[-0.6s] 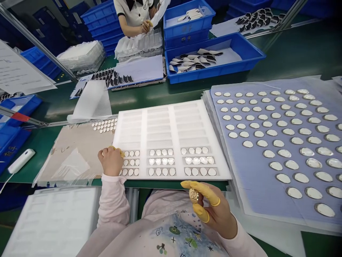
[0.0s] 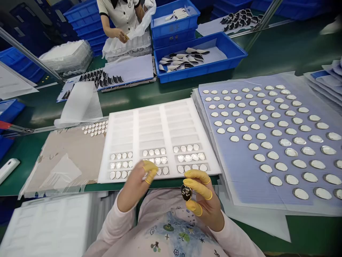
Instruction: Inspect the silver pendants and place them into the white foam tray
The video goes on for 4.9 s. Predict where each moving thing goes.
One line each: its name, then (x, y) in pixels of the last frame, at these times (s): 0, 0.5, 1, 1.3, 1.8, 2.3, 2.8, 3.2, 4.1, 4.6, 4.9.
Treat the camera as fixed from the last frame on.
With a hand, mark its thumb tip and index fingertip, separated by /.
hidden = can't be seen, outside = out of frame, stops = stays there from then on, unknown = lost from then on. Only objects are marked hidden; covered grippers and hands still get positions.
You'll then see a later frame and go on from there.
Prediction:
oval silver pendant: (186, 192) (189, 197) (184, 195) (181, 191) (180, 192) (146, 160) hidden hidden (114, 147) stops
oval silver pendant: (221, 131) (221, 131) (221, 131) (221, 131) (221, 131) (221, 131) (221, 131) (221, 131) (224, 128) (216, 137) (194, 144)
left hand: (152, 168)/(156, 170) (181, 194)/(183, 200) (176, 188)/(180, 193) (174, 183)/(177, 194) (173, 182)/(175, 191) (143, 158)/(143, 164) (112, 148)/(113, 149) (109, 151)/(112, 152) (218, 132)/(218, 135) (203, 140)/(211, 142) (185, 148)/(192, 151)
right hand: (187, 204)/(186, 183) (193, 209)/(191, 187) (191, 201)/(182, 190) (188, 203)/(177, 198) (198, 208)/(189, 201) (196, 200)/(186, 189) (207, 197)/(196, 191) (216, 189)/(203, 184) (233, 142)/(233, 142) (236, 138)/(237, 141) (237, 137)/(236, 141)

